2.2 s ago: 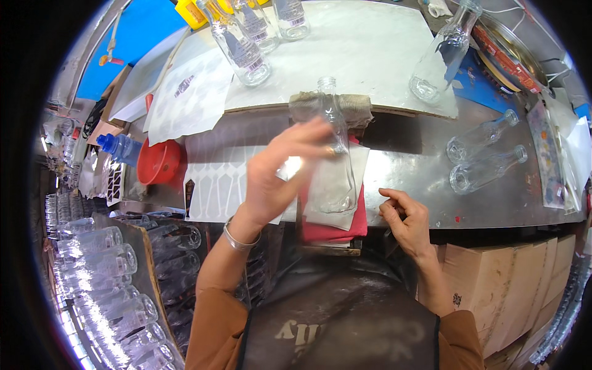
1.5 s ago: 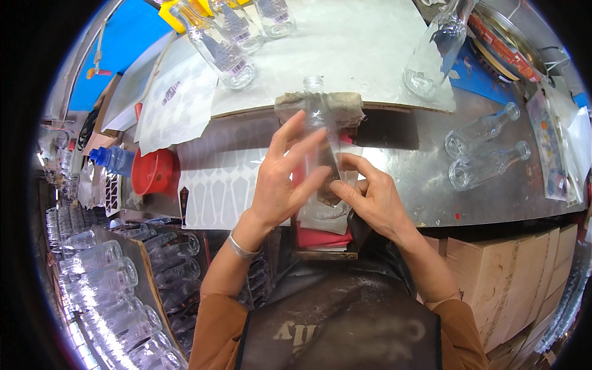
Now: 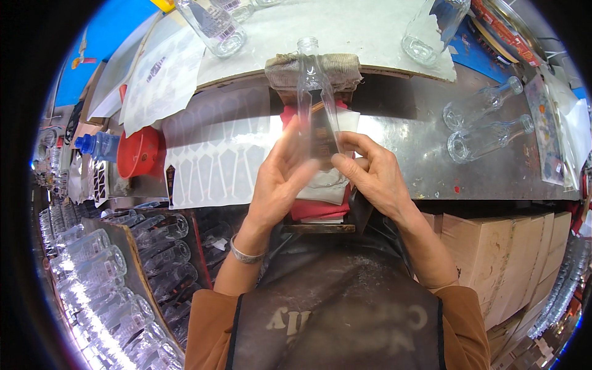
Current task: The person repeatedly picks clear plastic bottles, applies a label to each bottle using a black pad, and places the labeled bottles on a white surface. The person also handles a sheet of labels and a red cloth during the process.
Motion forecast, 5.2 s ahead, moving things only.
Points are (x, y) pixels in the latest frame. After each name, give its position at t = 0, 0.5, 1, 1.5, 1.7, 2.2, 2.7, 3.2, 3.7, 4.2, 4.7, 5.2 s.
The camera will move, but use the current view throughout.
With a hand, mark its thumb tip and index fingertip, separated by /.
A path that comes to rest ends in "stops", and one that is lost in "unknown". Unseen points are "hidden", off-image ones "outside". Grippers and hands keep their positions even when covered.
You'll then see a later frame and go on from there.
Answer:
black squeegee pad: (362, 207) (367, 205) (362, 202) (362, 202) (366, 199) (328, 69) (349, 50) (356, 138) (357, 131) (362, 122) (346, 81) (332, 109)
left hand: (318, 164)/(297, 116) (312, 159)/(294, 117) (316, 157)/(300, 115) (317, 156)/(301, 116) (318, 157)/(300, 117) (321, 159)/(301, 117) (318, 155)/(296, 116) (301, 87)/(316, 99) (297, 86)/(319, 94) (298, 80)/(326, 92) (294, 82)/(326, 93) (278, 88)/(308, 88)
right hand: (335, 159)/(339, 139) (340, 151)/(337, 136) (334, 150)/(334, 135) (334, 150)/(334, 135) (345, 140)/(340, 133) (341, 75)/(333, 50) (358, 51)/(354, 33) (320, 79)/(330, 111) (318, 77)/(328, 111) (352, 62)/(341, 96) (354, 80)/(355, 62) (342, 144)/(324, 132)

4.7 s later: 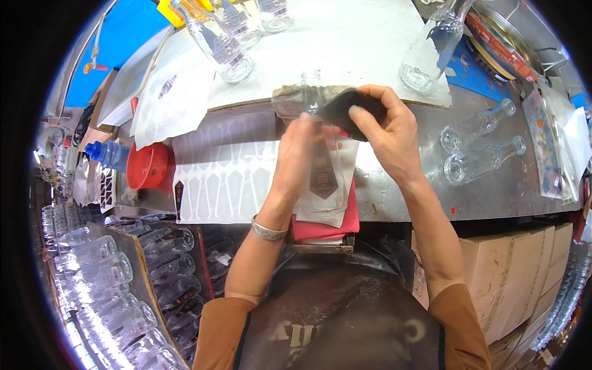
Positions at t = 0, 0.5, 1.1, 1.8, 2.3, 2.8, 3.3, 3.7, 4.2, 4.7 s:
black squeegee pad: (347, 111) (334, 139) (315, 178) (333, 234) (327, 157) (379, 153) (355, 168) (355, 168) (366, 134) (334, 97)
left hand: (299, 111)/(329, 120) (284, 116)/(313, 115) (260, 148)/(275, 133) (324, 211)/(300, 156) (323, 214)/(304, 158) (311, 109)/(317, 125) (304, 110)/(326, 125) (305, 111)/(330, 122) (308, 117)/(324, 122) (275, 136)/(289, 125)
right hand: (354, 110)/(355, 93) (342, 172)/(325, 162) (325, 185)/(322, 174) (345, 236)/(335, 227) (343, 165)/(335, 138) (378, 114)/(362, 121) (320, 112)/(327, 137) (316, 112)/(329, 140) (371, 129)/(366, 111) (339, 98)/(334, 78)

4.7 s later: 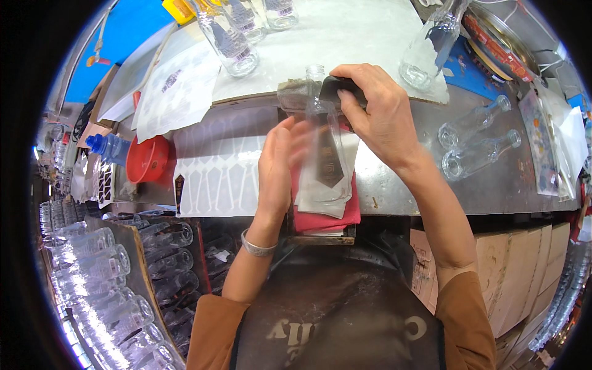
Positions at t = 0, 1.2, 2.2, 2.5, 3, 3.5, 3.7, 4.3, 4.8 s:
black squeegee pad: (339, 91) (371, 209) (385, 210) (399, 217) (391, 209) (387, 216) (390, 219) stops
purple printed label: (171, 80) (171, 80) (171, 80) (171, 80) (171, 80) (171, 80) (171, 80) (180, 76) (186, 88)
left hand: (280, 127)/(293, 119) (337, 194)/(291, 136) (190, 98)/(171, 93) (137, 144)/(137, 149) (156, 89)/(159, 91) (211, 102)/(199, 89) (215, 111)/(198, 85) (202, 86)/(182, 72) (206, 105)/(196, 93)
right hand: (343, 91)/(338, 72) (359, 165)/(342, 171) (377, 174)/(377, 160) (393, 176)/(393, 166) (385, 176)/(386, 163) (382, 180)/(383, 167) (385, 184)/(385, 170) (382, 187)/(384, 175) (382, 189)/(383, 175)

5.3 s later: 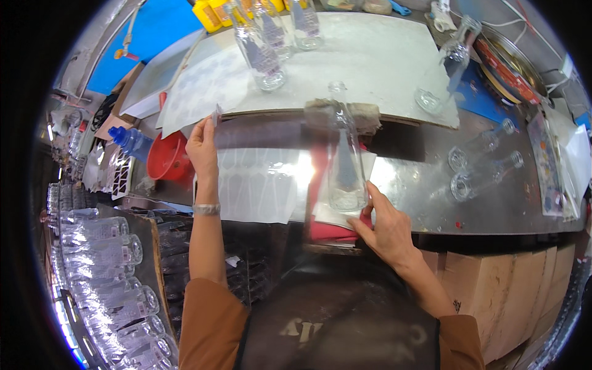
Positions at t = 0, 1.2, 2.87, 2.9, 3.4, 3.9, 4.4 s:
clear glass bottle: (344, 153) (341, 153) (351, 149) (351, 149) (344, 153) (338, 155) (336, 144)
black squeegee pad: hidden (372, 214) hidden hidden (346, 161) (365, 218) (386, 202)
purple printed label: (216, 115) (344, 174) (341, 170) (341, 170) (345, 173) (346, 174) hidden
left hand: (209, 121)/(212, 115) (333, 178)/(337, 151) (351, 211)/(322, 158) (351, 211)/(322, 158) (350, 217)/(308, 154) (341, 217)/(306, 159) (342, 87)/(327, 70)
right hand: (357, 219)/(367, 184) (352, 174)/(356, 156) (344, 208)/(341, 197) (336, 222)/(333, 213) (358, 162)/(351, 153) (372, 221)/(366, 206) (337, 178)/(334, 170)

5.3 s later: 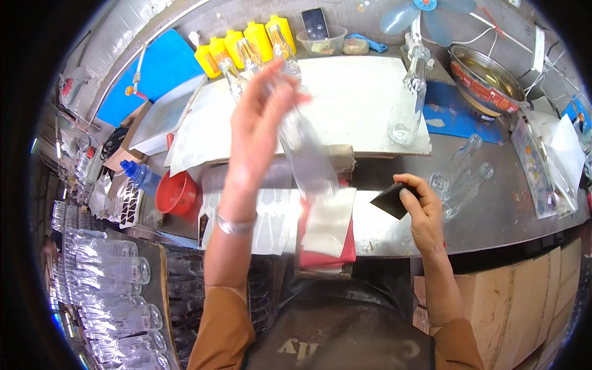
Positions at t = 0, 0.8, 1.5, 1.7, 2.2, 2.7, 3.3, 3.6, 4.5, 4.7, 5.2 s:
clear glass bottle: (303, 148) (287, 75) (283, 93) stops
clear glass bottle: (409, 102) (410, 99) (323, 192) stops
black squeegee pad: (392, 200) (419, 118) (353, 268) (351, 272) (361, 271) (382, 266) (383, 269) (375, 273) (372, 249) (352, 216) (348, 213)
dark tie-shaped label: (203, 227) (203, 227) (203, 227) (203, 227) (203, 227) (216, 226) (213, 242) (204, 239) (320, 206) stops
left hand: (286, 88)/(282, 63) (300, 54)/(274, 31) (316, 205)/(298, 179) (324, 215)/(308, 187) (320, 222)/(301, 193) (232, 235)/(218, 225) (220, 252)/(218, 246) (201, 240)/(205, 240) (322, 228)/(324, 215) (324, 202)/(321, 169) (325, 203)/(318, 167)
right hand: (404, 191)/(396, 178) (404, 72)/(419, 72) (332, 234)/(343, 200) (333, 237)/(343, 200) (352, 235)/(352, 203) (372, 224)/(371, 205) (373, 228)/(371, 213) (357, 246)/(365, 212) (351, 212)/(348, 193) (328, 173)/(332, 175) (327, 167)/(332, 177)

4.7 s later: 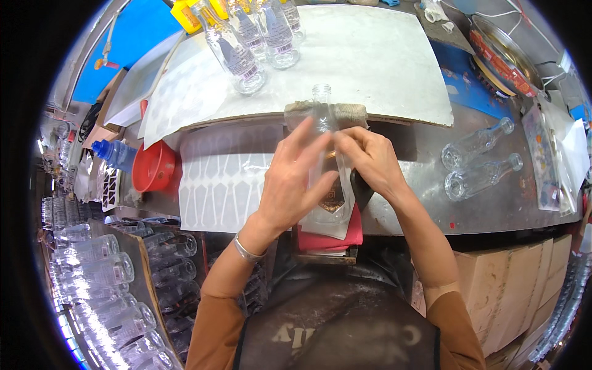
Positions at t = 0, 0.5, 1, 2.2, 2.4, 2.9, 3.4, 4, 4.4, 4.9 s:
black squeegee pad: (361, 190) (357, 186) (361, 193) (363, 240) (362, 240) (362, 238) (363, 241) (393, 191) (341, 104) (330, 155)
left hand: (329, 172)/(327, 133) (331, 174)/(324, 130) (328, 181)/(316, 131) (322, 193)/(310, 156) (322, 193)/(311, 156) (323, 194)/(310, 157) (324, 165)/(325, 130) (326, 169)/(316, 127) (331, 176)/(302, 122) (282, 145)/(290, 130)
right hand: (336, 137)/(337, 138) (334, 130)/(337, 141) (339, 143)/(338, 138) (342, 190)/(345, 169) (341, 191)/(344, 170) (341, 193)/(344, 170) (336, 195)/(345, 169) (404, 158)/(387, 161) (345, 104)/(340, 85) (347, 158)/(342, 140)

